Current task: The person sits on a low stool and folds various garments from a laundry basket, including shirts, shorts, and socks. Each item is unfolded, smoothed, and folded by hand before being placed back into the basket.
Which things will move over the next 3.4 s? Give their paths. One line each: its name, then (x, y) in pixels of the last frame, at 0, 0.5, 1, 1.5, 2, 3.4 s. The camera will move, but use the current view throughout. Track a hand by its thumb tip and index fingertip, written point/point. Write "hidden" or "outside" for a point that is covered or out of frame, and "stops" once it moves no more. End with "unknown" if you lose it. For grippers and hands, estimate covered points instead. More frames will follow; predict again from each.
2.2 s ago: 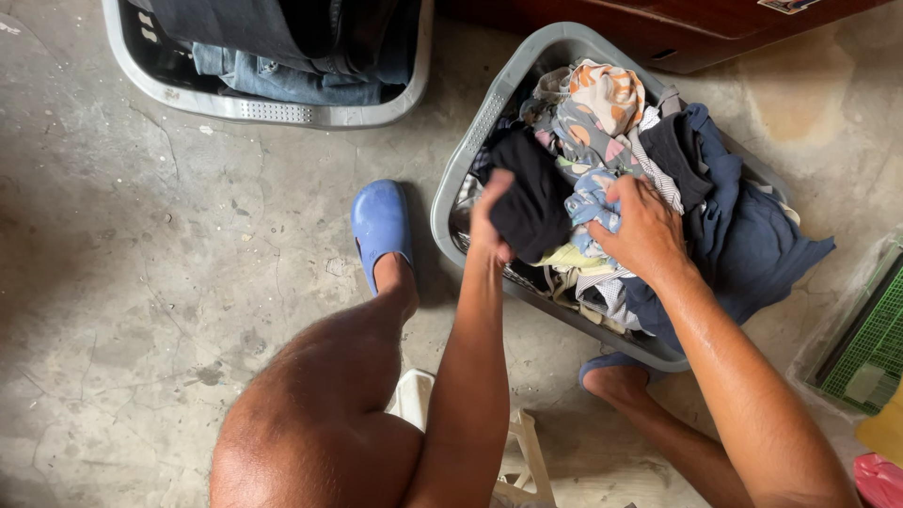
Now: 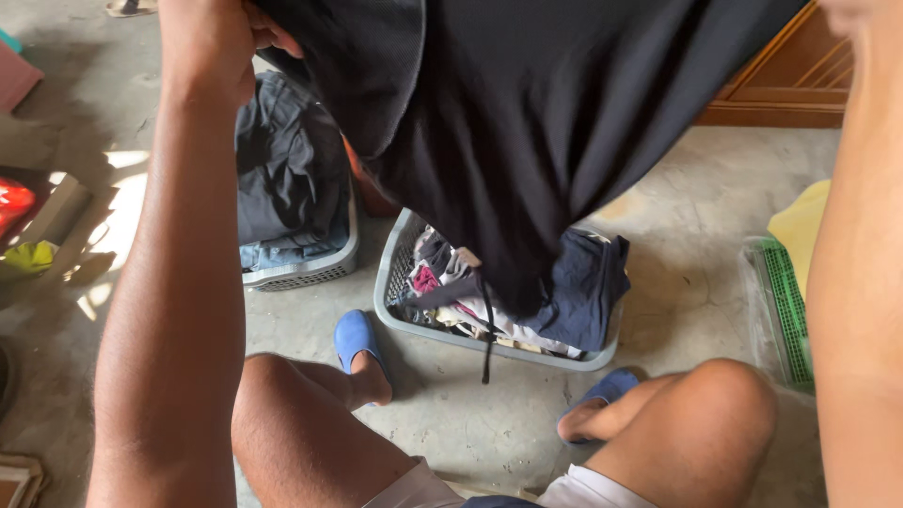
black garment: (515, 113) (573, 173) (551, 180) (553, 234) (505, 254) (515, 229)
left hand: outside outside (535, 59)/(518, 64) (524, 184)/(519, 187) (501, 181)/(507, 201) (415, 149)/(424, 163)

